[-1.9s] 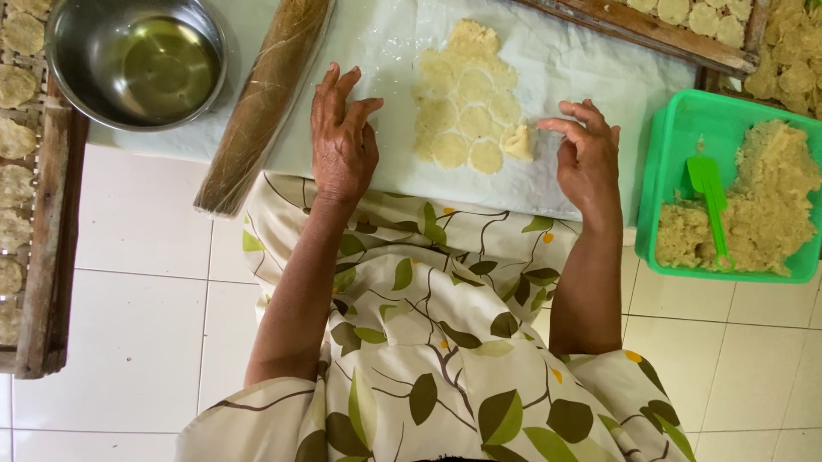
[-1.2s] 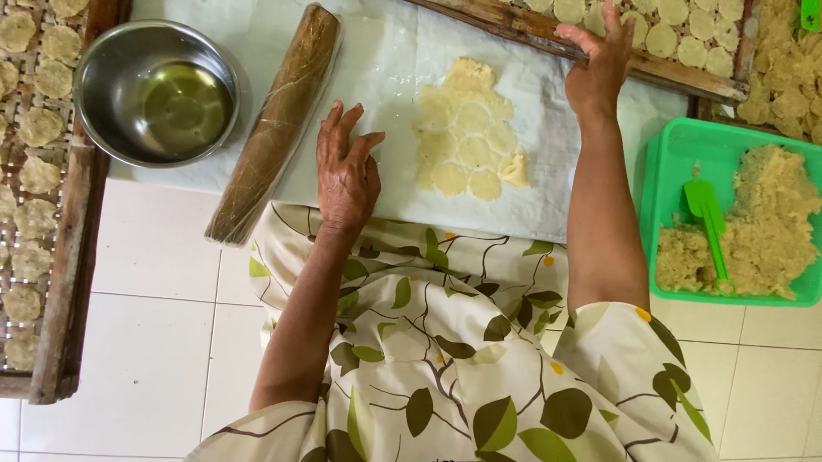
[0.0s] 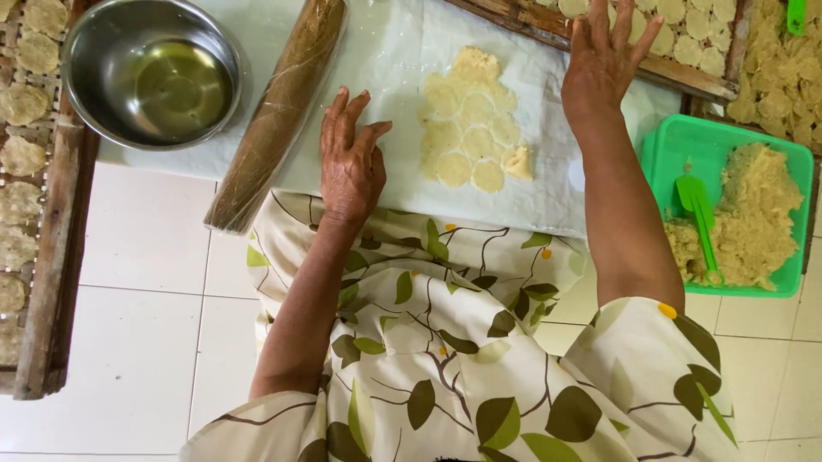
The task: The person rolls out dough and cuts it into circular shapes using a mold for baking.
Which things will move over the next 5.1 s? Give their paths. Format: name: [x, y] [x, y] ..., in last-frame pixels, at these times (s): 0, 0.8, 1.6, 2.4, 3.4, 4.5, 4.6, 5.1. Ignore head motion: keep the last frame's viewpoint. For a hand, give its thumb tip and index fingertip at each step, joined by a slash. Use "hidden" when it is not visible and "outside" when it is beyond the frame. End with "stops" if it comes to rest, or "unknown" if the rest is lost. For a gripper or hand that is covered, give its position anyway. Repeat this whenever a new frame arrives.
small lump of scrap dough: [518, 163] [518, 163] [518, 163] [518, 163] [518, 163] [519, 151] [514, 147] [506, 149]
left hand: [365, 144]/[383, 129] [365, 146]/[383, 130] [364, 148]/[383, 131] [381, 156]/[386, 129] [371, 138]/[389, 131] [347, 141]/[369, 129] stops
right hand: [587, 48]/[582, 28] [587, 88]/[580, 38] [588, 92]/[569, 63] [252, 87]/[213, 81] [578, 101]/[583, 95] [528, 148]/[525, 137] [523, 152]/[519, 142] [509, 166]/[509, 158]

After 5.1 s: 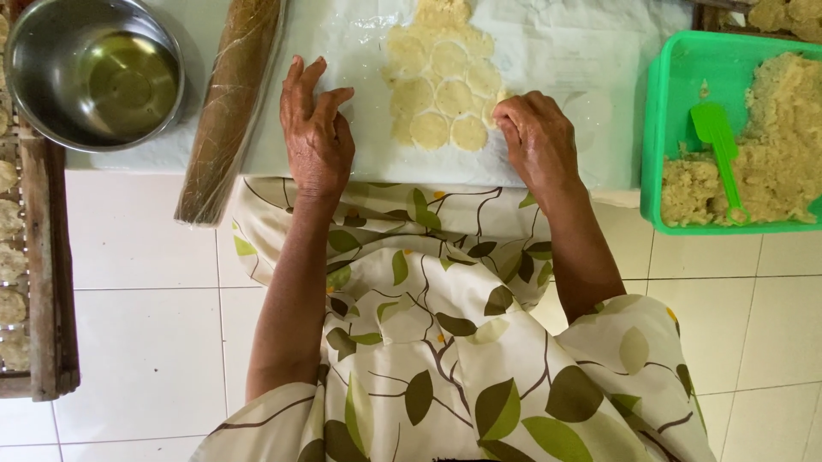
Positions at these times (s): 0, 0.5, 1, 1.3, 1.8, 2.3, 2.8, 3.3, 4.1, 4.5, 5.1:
small lump of scrap dough: [498, 103] [496, 111] [498, 110] [495, 108] [517, 107] [547, 88] [541, 87] [548, 79] [548, 79] [538, 88] [541, 87]
right hand: [503, 122]/[501, 113] [506, 122]/[518, 121] [496, 138]/[499, 121] [498, 124]/[497, 111] [542, 107]/[527, 94] [580, 90]/[564, 77] [566, 87]/[555, 76] [515, 123]/[487, 102] [518, 124]/[498, 115] [563, 101]/[543, 88] [569, 97]/[553, 87]

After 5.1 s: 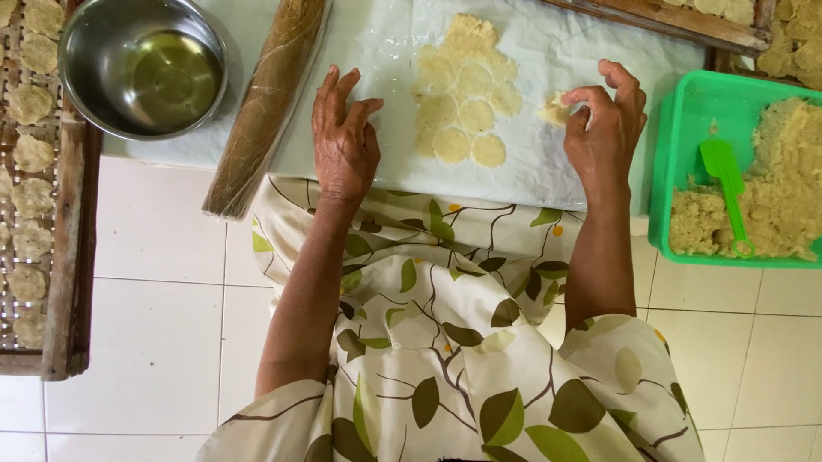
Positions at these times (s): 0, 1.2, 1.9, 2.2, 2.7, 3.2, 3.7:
right hand: [581, 121]/[566, 111] [505, 156]/[473, 144] [505, 174]/[479, 168] [502, 177]/[477, 171] [454, 174]/[430, 166] [421, 161]/[423, 151] [434, 147]/[422, 141]

